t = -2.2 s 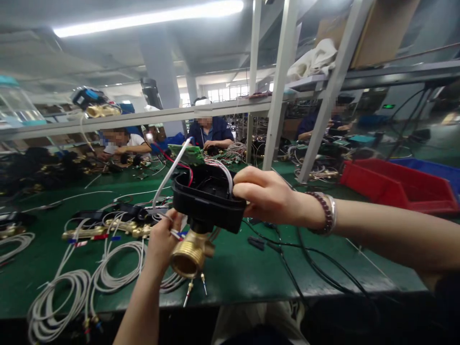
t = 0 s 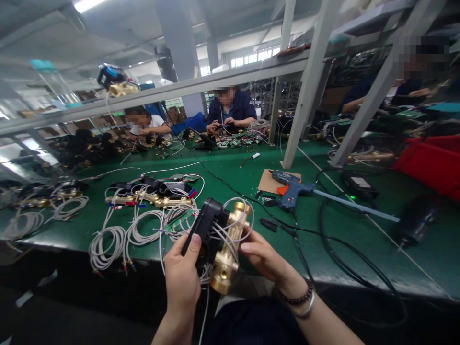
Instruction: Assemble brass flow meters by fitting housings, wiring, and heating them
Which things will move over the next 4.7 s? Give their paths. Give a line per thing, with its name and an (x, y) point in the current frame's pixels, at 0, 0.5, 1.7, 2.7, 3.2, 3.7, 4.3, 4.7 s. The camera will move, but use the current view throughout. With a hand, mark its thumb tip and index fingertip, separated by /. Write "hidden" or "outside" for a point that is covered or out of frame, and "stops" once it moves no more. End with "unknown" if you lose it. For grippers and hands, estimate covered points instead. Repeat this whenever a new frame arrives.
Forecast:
brass flow meter with black housing: (221, 241) (279, 263) (277, 270) (293, 263) (315, 287) (289, 271) (251, 249) (239, 243)
green circuit board: (178, 230) (221, 255) (205, 249) (219, 258) (208, 265) (237, 219) (237, 206) (238, 209)
left hand: (199, 234)/(201, 232) (204, 281)/(224, 267) (213, 240)/(208, 245) (229, 248)/(222, 254) (217, 254)/(205, 265) (228, 219)/(237, 220) (224, 207)/(233, 208) (227, 212)/(237, 214)
right hand: (237, 249)/(225, 231) (288, 250)/(273, 233) (299, 284)/(275, 257) (294, 274)/(292, 268) (315, 276)/(318, 278) (296, 264)/(284, 261) unknown

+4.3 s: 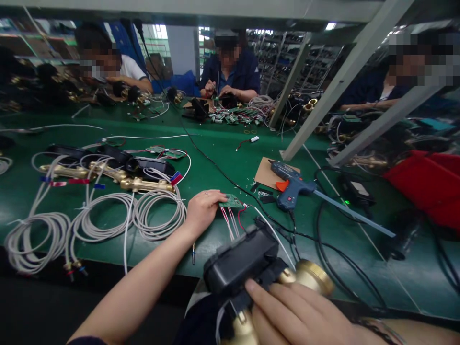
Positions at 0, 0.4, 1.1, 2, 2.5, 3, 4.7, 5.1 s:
brass flow meter with black housing: (252, 269) (233, 251) (240, 251) (240, 249) (240, 248) (242, 250) (241, 257) (234, 253)
left hand: (215, 200)/(226, 202) (216, 204)/(228, 207) (223, 278)/(221, 233) (222, 271)/(221, 232) (228, 270)/(222, 233) (235, 272)/(221, 232) (232, 272)/(215, 238) (229, 264)/(216, 232)

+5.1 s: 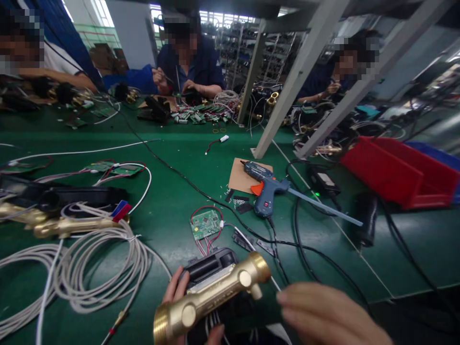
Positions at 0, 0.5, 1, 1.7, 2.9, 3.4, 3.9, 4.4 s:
brass flow meter with black housing: (212, 295) (210, 290) (208, 282) (217, 292) hidden (212, 288) stops
small black plastic cable clamp: (264, 247) (263, 239) (265, 244) (211, 335) hidden (219, 313) stops
left hand: (207, 312)/(186, 274) (209, 312)/(182, 272) (206, 309)/(182, 268) (211, 325)/(177, 304) unknown
right hand: (298, 289)/(280, 285) (271, 250)/(260, 246) (264, 246)/(264, 247) outside/(210, 333) (235, 201)/(236, 202) (231, 202)/(233, 201) (231, 205)/(232, 206) (236, 204)/(235, 207)

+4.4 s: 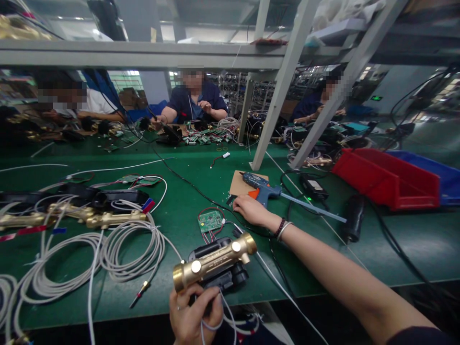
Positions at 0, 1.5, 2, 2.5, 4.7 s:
black electric screwdriver: (353, 218) (353, 218) (358, 211) (456, 211) hidden
right hand: (237, 206)/(236, 208) (234, 292)/(218, 282) (342, 219)/(362, 208) (440, 225)/(417, 218) unknown

